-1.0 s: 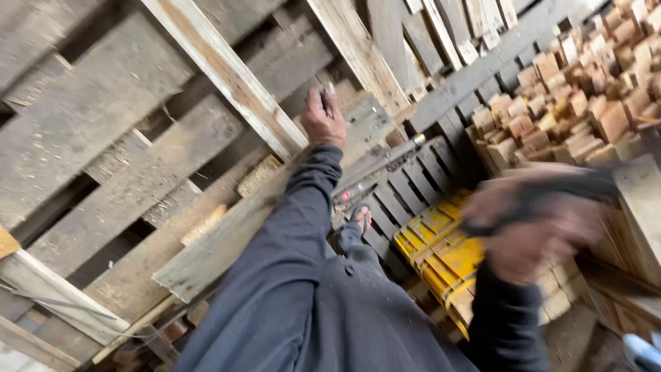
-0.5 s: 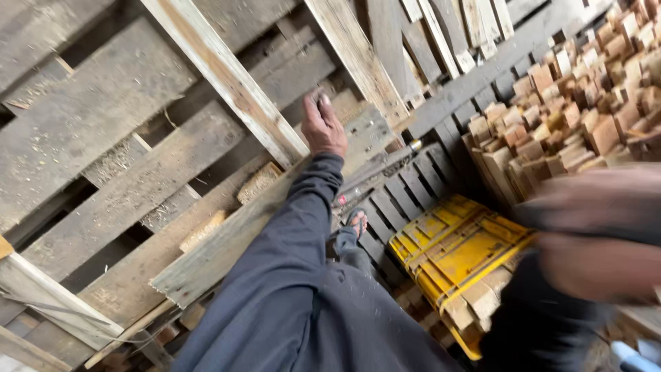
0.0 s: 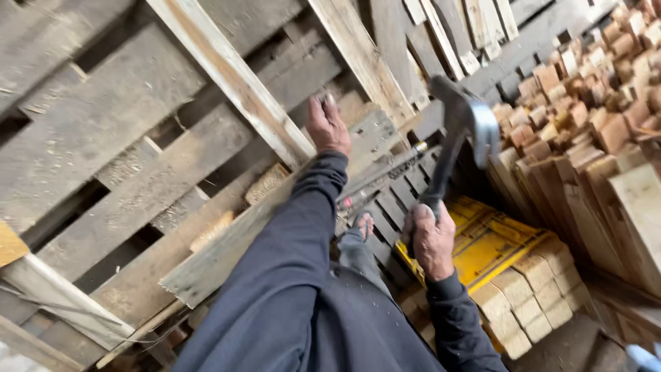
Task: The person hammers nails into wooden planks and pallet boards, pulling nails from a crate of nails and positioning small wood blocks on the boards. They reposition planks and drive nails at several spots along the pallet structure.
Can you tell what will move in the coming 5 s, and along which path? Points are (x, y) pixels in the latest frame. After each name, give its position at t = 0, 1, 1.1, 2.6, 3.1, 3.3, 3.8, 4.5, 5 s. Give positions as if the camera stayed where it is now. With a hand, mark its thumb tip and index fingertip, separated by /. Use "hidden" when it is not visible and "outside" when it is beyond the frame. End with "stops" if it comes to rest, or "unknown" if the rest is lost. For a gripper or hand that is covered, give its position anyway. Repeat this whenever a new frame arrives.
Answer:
black-handled claw hammer: (450, 150) (260, 110) (248, 100) (315, 125) (315, 125) (315, 125) (315, 125) (254, 103) (260, 94)
weathered grey-green plank: (277, 210) (281, 186) (285, 183) (286, 175) (290, 175) (290, 176) (281, 186) (280, 195) (280, 195)
bunch of dark nails: (324, 101) hidden hidden hidden hidden hidden hidden (256, 200) (249, 204)
left hand: (328, 91)/(328, 96) (265, 217)/(218, 204) (285, 221)/(237, 190) (285, 214)/(237, 179) (289, 214)/(240, 182) (291, 213)/(240, 182) (291, 209)/(245, 176) (240, 189)/(245, 182) (229, 190)/(248, 192)
right hand: (417, 207)/(414, 213) (298, 143)/(307, 122) (286, 117)/(291, 96) (299, 198)/(279, 159) (297, 197)/(277, 162) (297, 199)/(276, 164) (315, 204)/(308, 172) (289, 124)/(284, 99) (292, 115)/(299, 102)

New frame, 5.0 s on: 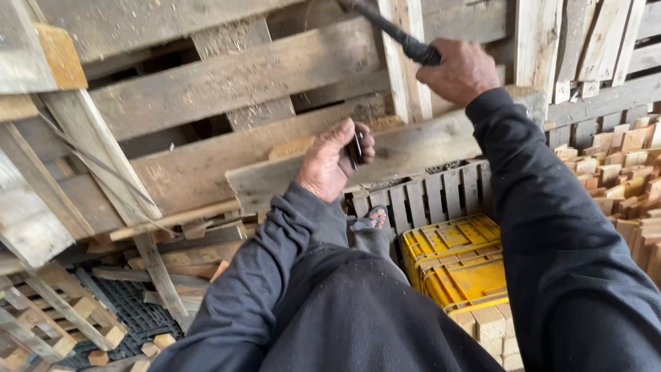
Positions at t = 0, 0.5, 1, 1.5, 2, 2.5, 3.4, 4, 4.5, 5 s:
black-handled claw hammer: (395, 33) (483, 210) (467, 230) (438, 195) (427, 192) (443, 197) (630, 340) (497, 249) (474, 230) (429, 176)
bunch of dark nails: (356, 148) (384, 253) (401, 294) (390, 232) hidden hidden (363, 113) (363, 112) (363, 111) (351, 133)
left hand: (343, 124)/(360, 134) (377, 229)/(386, 239) (407, 279)/(419, 273) (397, 215)/(398, 217) (395, 141)/(394, 132) (398, 144)/(403, 134) (371, 110)/(376, 113) (362, 111)/(369, 115) (370, 112)/(376, 114) (366, 122)/(369, 124)
right hand: (424, 71)/(435, 60) (431, 268)/(447, 261) (434, 287)/(443, 283) (424, 238)/(427, 236) (416, 230)/(421, 233) (431, 240)/(429, 243) (507, 289)/(495, 260) (506, 254)/(493, 251) (469, 228)/(463, 228) (426, 212)/(427, 219)

